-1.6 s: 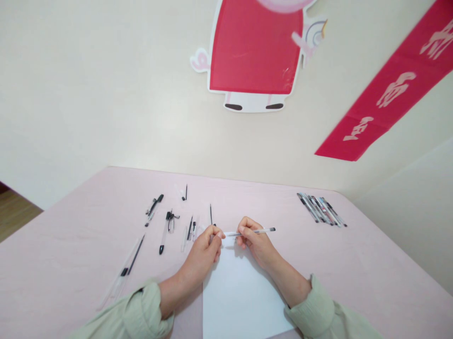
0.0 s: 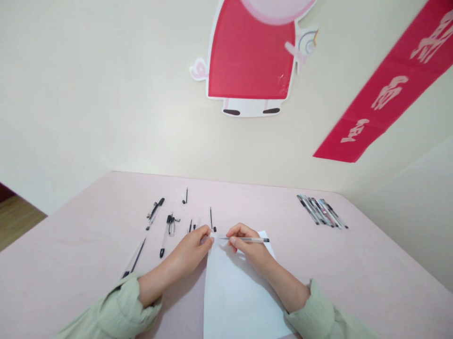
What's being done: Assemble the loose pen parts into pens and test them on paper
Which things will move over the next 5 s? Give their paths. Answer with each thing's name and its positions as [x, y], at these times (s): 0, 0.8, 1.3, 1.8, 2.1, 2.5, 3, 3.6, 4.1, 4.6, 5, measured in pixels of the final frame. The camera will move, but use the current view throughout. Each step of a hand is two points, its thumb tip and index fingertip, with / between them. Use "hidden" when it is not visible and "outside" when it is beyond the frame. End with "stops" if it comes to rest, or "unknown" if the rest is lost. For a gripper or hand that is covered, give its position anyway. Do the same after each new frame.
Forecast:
clear pen with black end: [246, 239] [240, 229] [238, 230] [238, 234] [239, 234] [244, 230] [249, 235] stops
left hand: [214, 239]/[213, 244] [218, 233]/[216, 242] [217, 244]/[215, 247] [214, 249]/[215, 250] [213, 249]/[215, 250] [213, 237]/[213, 241] [214, 247]/[216, 249] [229, 266]/[234, 279] stops
right hand: [229, 240]/[229, 239] [229, 232]/[228, 233] [227, 235]/[226, 236] [224, 237]/[228, 244] [224, 238]/[225, 243] [230, 232]/[228, 234] [233, 231]/[231, 230] [234, 236]/[236, 241] stops

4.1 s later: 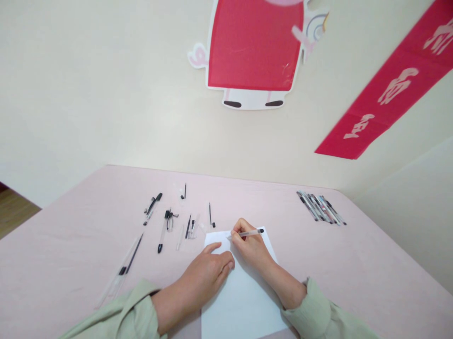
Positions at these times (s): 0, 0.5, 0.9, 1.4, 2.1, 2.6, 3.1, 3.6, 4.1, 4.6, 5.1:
clear pen with black end: [246, 234] [247, 233] [247, 233] [247, 233] [248, 232] [248, 232] [248, 232] [249, 232] [256, 225] [251, 225] [246, 229]
left hand: [228, 261]/[232, 275] [228, 261]/[231, 275] [228, 261]/[231, 274] [228, 261]/[231, 275] [228, 261]/[230, 276] [228, 261]/[231, 276] [228, 262]/[231, 275] [227, 262]/[231, 275] [212, 242]/[218, 235] [219, 236]/[217, 234] [224, 243]/[222, 242]
right hand: [234, 232]/[236, 237] [235, 232]/[237, 237] [235, 232]/[237, 237] [235, 232]/[237, 237] [237, 232]/[238, 236] [236, 232]/[239, 236] [237, 232]/[239, 236] [237, 232]/[239, 237] [242, 220]/[245, 227] [242, 219]/[243, 226] [239, 223]/[242, 231]

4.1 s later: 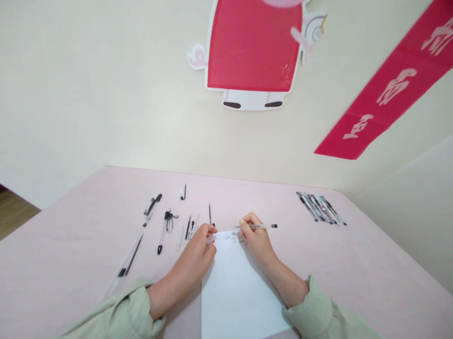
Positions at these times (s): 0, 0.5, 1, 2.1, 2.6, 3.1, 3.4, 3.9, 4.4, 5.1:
clear pen with black end: [256, 226] [251, 226] [246, 230] [241, 232] [235, 232] [230, 234] [303, 197] [320, 207] hidden hidden
left hand: [212, 243]/[218, 236] [219, 237]/[217, 235] [223, 244]/[222, 243] [226, 243]/[228, 256] [225, 240]/[224, 251] [223, 235]/[220, 243] [223, 238]/[223, 247] [225, 240]/[223, 252] [223, 244]/[222, 254] [224, 253]/[224, 261]
right hand: [241, 221]/[245, 228] [242, 220]/[243, 227] [238, 224]/[242, 232] [234, 226]/[239, 233] [243, 219]/[240, 228] [247, 235]/[245, 237] [310, 207]/[305, 209] [327, 216]/[326, 212] [316, 213]/[312, 208] [223, 223]/[220, 225]

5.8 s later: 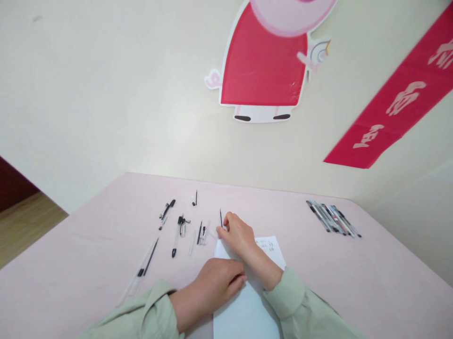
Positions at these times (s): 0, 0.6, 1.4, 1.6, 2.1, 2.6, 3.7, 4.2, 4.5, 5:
clear pen barrel: hidden [226, 215] [221, 238] [223, 239] [218, 237] [204, 212] stops
black ink refill: [221, 218] [223, 218] [226, 216] [221, 218] [230, 209] [231, 213] [213, 215] hidden hidden hidden
left hand: [243, 278]/[240, 286] [242, 276]/[238, 287] [223, 227]/[221, 236] [225, 229]/[221, 240] [218, 222]/[219, 229] [201, 205]/[201, 213] [211, 214]/[215, 215] [219, 215]/[219, 218] [215, 214]/[217, 215] [214, 214]/[217, 214]
right hand: [221, 229]/[225, 226] [230, 223]/[230, 223] [231, 222]/[233, 222] [228, 226]/[228, 228] [235, 215]/[235, 214] [243, 217]/[239, 218] [241, 209]/[238, 206] [233, 220]/[234, 223] [237, 224]/[236, 224] [235, 225]/[235, 223]

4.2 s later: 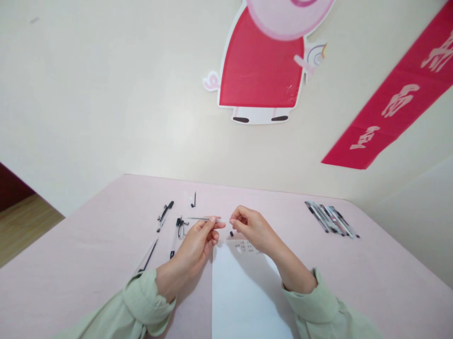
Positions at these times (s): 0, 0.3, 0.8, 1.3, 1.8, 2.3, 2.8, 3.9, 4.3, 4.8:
small black pen end plug: [231, 234] [231, 234] [231, 232] [228, 219] [227, 218] [226, 218] [225, 218] stops

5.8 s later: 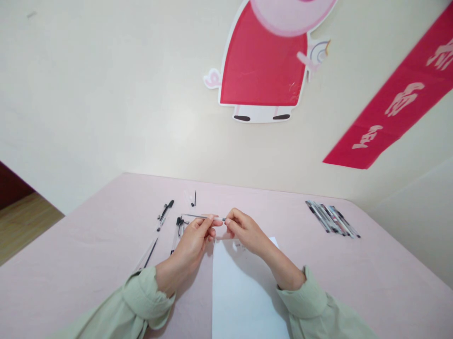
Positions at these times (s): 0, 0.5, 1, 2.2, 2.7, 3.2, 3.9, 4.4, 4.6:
clear pen barrel: [204, 218] [203, 215] [200, 213] [215, 216] [245, 208] [274, 238] [268, 246] [266, 243] [261, 241]
left hand: [217, 216]/[218, 218] [216, 213]/[217, 214] [211, 212]/[211, 215] [213, 215]/[215, 217] [224, 230]/[225, 227] [227, 251]/[235, 255] [228, 250]/[236, 251] [231, 253]/[235, 256] [231, 258]/[238, 261]
right hand: [226, 220]/[228, 227] [229, 212]/[228, 225] [222, 233]/[218, 235] [226, 221]/[227, 220] [245, 204]/[246, 208] [264, 233]/[263, 235] [254, 239]/[249, 243] [251, 241]/[252, 243] [247, 240]/[248, 242]

